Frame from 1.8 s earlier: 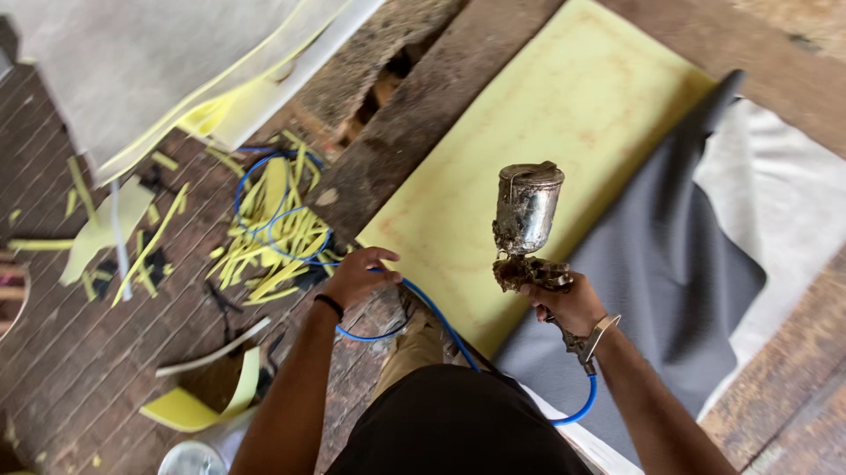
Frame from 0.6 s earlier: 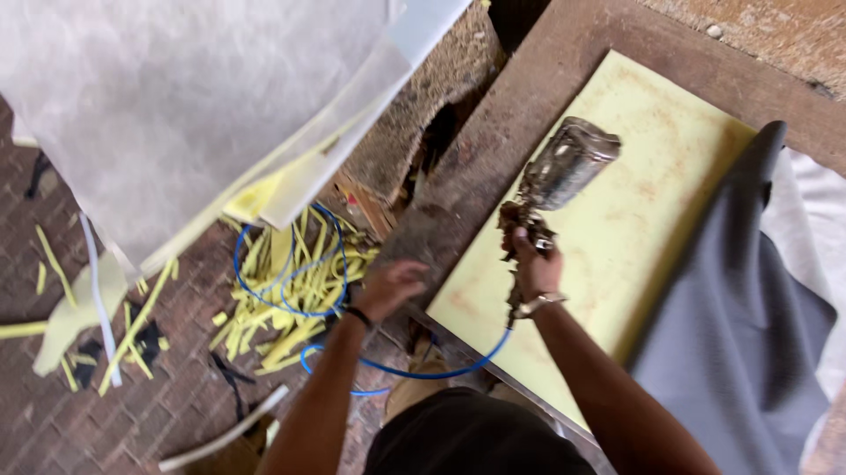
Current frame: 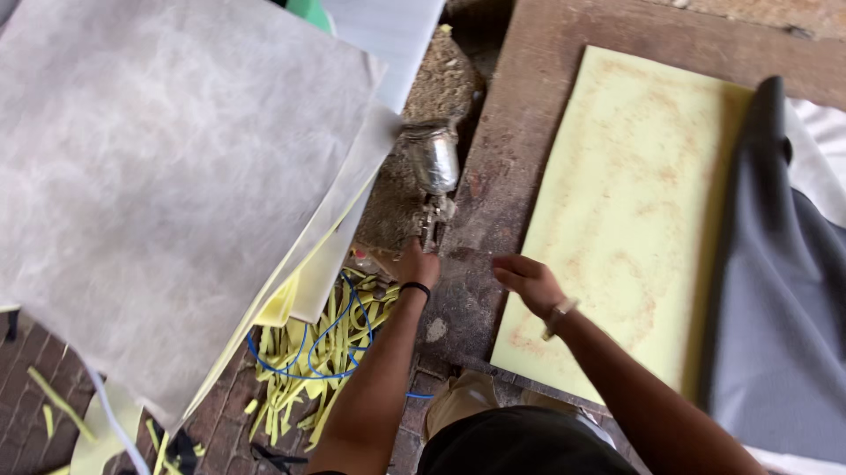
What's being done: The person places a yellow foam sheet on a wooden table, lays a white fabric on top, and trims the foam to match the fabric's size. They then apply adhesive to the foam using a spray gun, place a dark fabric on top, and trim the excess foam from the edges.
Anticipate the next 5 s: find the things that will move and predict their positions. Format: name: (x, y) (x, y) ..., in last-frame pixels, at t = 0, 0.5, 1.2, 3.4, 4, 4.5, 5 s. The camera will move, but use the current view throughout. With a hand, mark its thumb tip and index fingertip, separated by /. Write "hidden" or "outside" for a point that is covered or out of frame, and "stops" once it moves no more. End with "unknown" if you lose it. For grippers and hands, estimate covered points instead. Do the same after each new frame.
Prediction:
metal spray gun: (435, 189) (429, 181) (416, 175) stops
white fabric sheet with dark gray backing: (783, 297) (783, 297) (745, 276) (667, 280) (686, 282) (671, 294) (685, 287)
blue air hose: (412, 395) (394, 373) (312, 367) stops
left hand: (426, 252)/(422, 243) (419, 235)/(414, 227) (597, 310)/(600, 294) (463, 325)/(452, 327) (538, 331)/(520, 296) (600, 352)/(592, 305) (670, 318)/(668, 279)
right hand: (497, 272)/(492, 262) (582, 309)/(578, 300) (838, 379)/outside (560, 271)/(528, 278) (565, 322)/(558, 309) (715, 244)/(741, 212) outside

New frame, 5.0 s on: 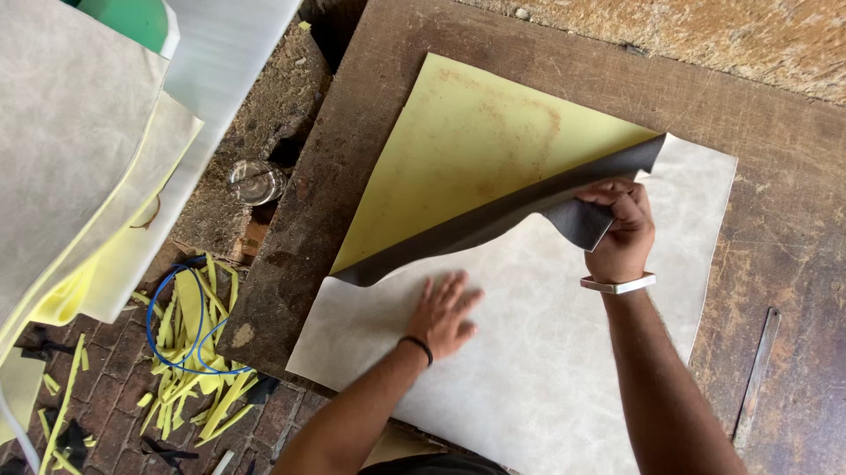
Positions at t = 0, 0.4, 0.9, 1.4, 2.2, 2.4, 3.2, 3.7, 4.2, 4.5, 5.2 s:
white fabric sheet with dark gray backing: (542, 290) (523, 285) (517, 299) (518, 265) (527, 242) stops
left hand: (479, 325)/(480, 286) (417, 222)/(394, 193) (444, 220)/(437, 193) (469, 153)/(453, 126) (469, 78)/(465, 48) (465, 79)/(462, 49) (460, 120)/(453, 87) (444, 186)/(439, 150) (445, 355)/(454, 319) (441, 380)/(447, 346) (424, 251)/(413, 211)
right hand: (584, 203)/(582, 197) (475, 246)/(465, 221) (391, 232)/(394, 210) (459, 204)/(497, 184) (464, 114)/(480, 86) (459, 93)/(476, 69) (550, 96)/(583, 79) (469, 236)/(500, 211) (453, 339)/(467, 307) (446, 374)/(459, 339) (471, 274)/(501, 244)

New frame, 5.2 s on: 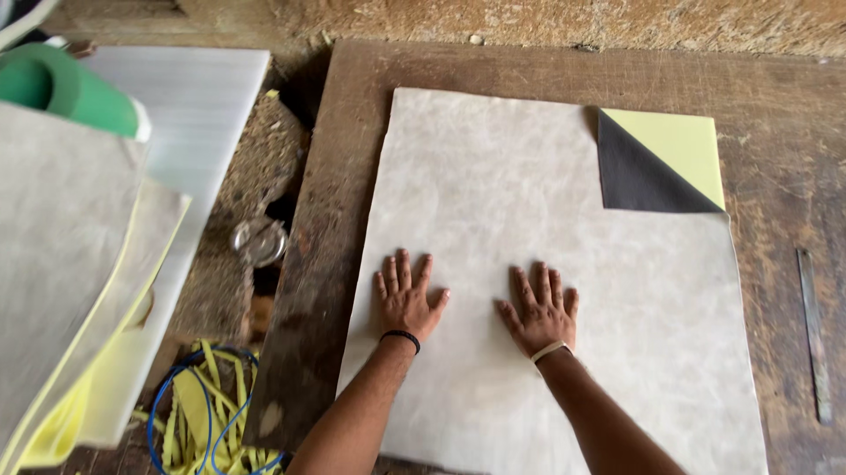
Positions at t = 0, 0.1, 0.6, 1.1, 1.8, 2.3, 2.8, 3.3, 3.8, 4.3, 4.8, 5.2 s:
metal spray gun: (259, 241) (259, 241) (259, 241) (259, 241) (259, 241) (259, 241) (259, 241) (259, 241) (257, 228) (221, 227) (330, 228) (607, 194)
white fabric sheet with dark gray backing: (549, 277) (549, 277) (549, 277) (549, 277) (549, 277) (534, 273) (458, 280) (451, 264) stops
blue air hose: (211, 435) (211, 435) (211, 435) (211, 435) (211, 435) (211, 435) (211, 435) (211, 435) (211, 435) (179, 468) (257, 450) (431, 411)
left hand: (448, 291)/(427, 254) (444, 255)/(424, 221) (449, 147)/(429, 116) (449, 138)/(431, 113) (538, 457)/(540, 407) (499, 436)/(491, 411) (379, 347)/(372, 343) (315, 259)/(251, 239) (285, 246)/(248, 203) (236, 254)/(213, 193) (328, 236)/(272, 117) (443, 403)/(461, 381)
right hand: (501, 302)/(521, 267) (501, 264)/(522, 231) (506, 155)/(530, 131) (518, 196)/(541, 168) (682, 435)/(727, 422) (655, 417)/(662, 397) (447, 418)/(445, 394) (430, 392)/(445, 360) (419, 380)/(439, 359) (420, 383)/(438, 354) (315, 307)/(365, 265) (548, 227)/(558, 223)

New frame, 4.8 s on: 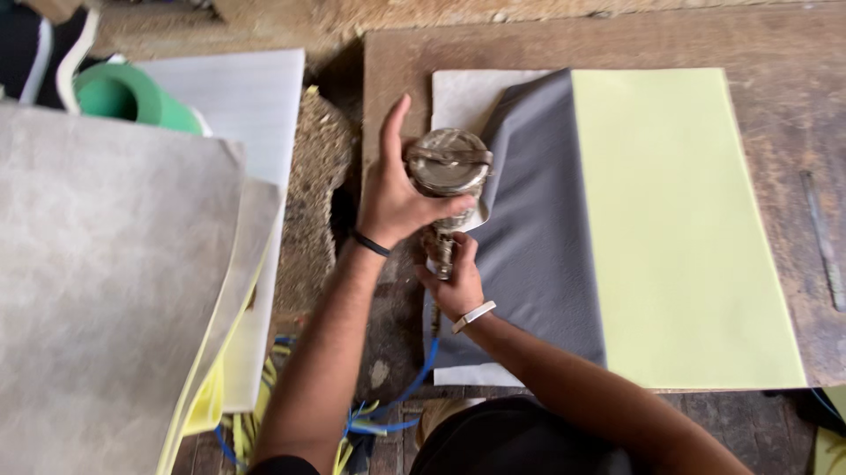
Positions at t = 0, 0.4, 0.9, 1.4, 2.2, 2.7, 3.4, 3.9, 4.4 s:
metal spray gun: (447, 195) (661, 142) (698, 60) (803, 64) outside (774, 366) (796, 181) (817, 258) (814, 286)
blue air hose: (410, 389) (502, 354) (512, 319) (559, 303) (554, 379) (534, 388) (541, 348) (570, 378) (560, 378)
left hand: (461, 199)/(395, 104) (546, 335)/(548, 320) (523, 337)/(528, 349) (572, 317)/(577, 325) (573, 328)/(575, 327) (554, 358)/(556, 360) (519, 345)/(523, 349) (574, 344)/(577, 347) (581, 335)/(583, 337)
right hand: (416, 273)/(450, 233) (606, 179)/(612, 176) (652, 103)/(654, 107) (743, 103)/(745, 108) (786, 298)/(788, 303) (727, 395)/(726, 400) (737, 224)/(740, 216) (770, 299)/(767, 297) (761, 323)/(757, 321)

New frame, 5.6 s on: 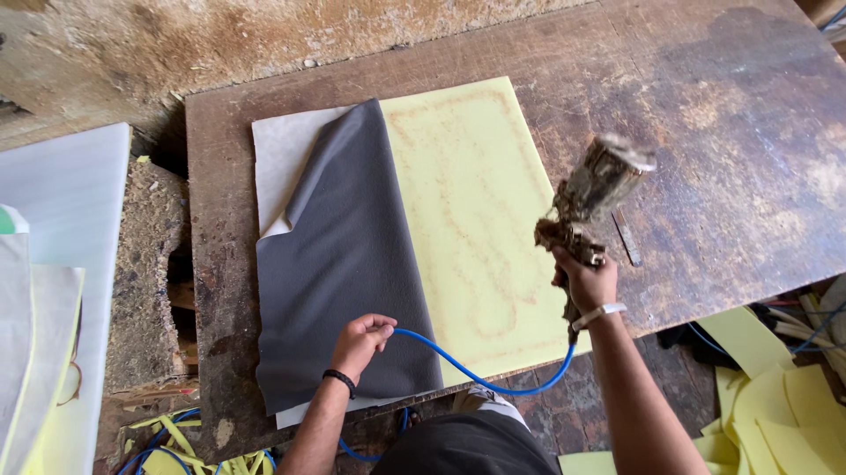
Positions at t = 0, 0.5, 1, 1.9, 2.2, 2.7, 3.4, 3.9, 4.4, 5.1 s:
metal spray gun: (586, 208) (613, 179) (596, 301) (613, 140) (616, 179) (592, 335) (250, 313) (182, 295) (180, 307) (153, 289)
blue air hose: (456, 364) (468, 349) (458, 388) (477, 312) (481, 335) (417, 426) outside outside outside (142, 460)
left hand: (392, 327)/(397, 326) (394, 327)/(399, 326) (418, 334)/(421, 333) (390, 333)/(396, 335) (397, 329)/(401, 329) (371, 365)/(378, 359) (277, 406)/(273, 369) (208, 345)/(211, 346) (208, 356)/(206, 351) (352, 355)/(347, 322)
right hand: (558, 250)/(561, 251) (579, 222)/(584, 224) (575, 341)/(578, 347) (574, 181)/(590, 165) (582, 217)/(588, 212) (565, 359)/(566, 367) (242, 368)/(266, 327) (302, 406)/(302, 368) (345, 358)/(351, 342) (467, 335)/(470, 320)

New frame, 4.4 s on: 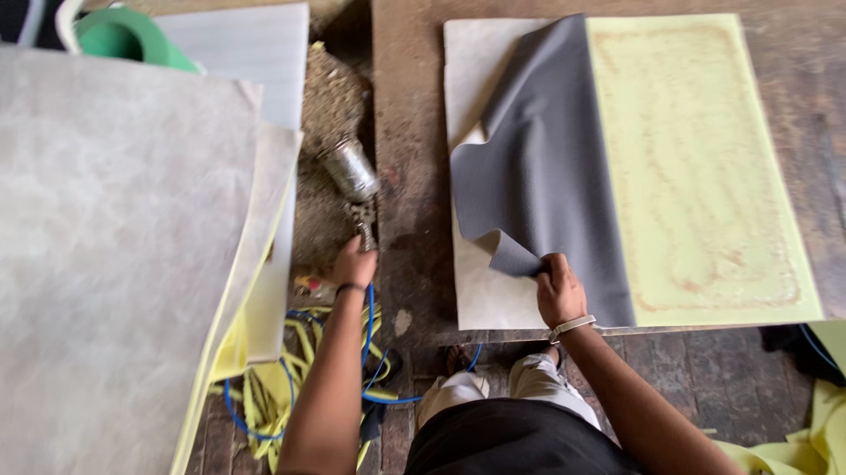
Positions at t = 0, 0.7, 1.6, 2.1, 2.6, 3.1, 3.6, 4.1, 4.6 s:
metal spray gun: (357, 194) (342, 169) (342, 169) (342, 169) (342, 169) (342, 169) (342, 169) (342, 169) hidden
white fabric sheet with dark gray backing: (535, 178) (577, 167) (582, 155) (571, 157) (580, 163) (591, 171) (591, 171) (591, 171) (617, 145)
blue air hose: (377, 396) (337, 331) hidden hidden hidden hidden hidden hidden hidden
left hand: (373, 250)/(369, 244) (529, 275)/(527, 241) (720, 244)/(716, 217) (752, 285)/(754, 252) (697, 283)/(683, 244) (783, 293)/(800, 276) (724, 257)/(726, 233) (646, 204)/(629, 180) (735, 165)/(741, 144)
right hand: (538, 275)/(545, 260) (764, 266)/(782, 249) (801, 288)/(797, 282) (791, 287)/(788, 291) (806, 285)/(806, 293) (732, 319)/(738, 309) (735, 265)/(764, 242) (718, 267)/(752, 247) (697, 243)/(732, 222)

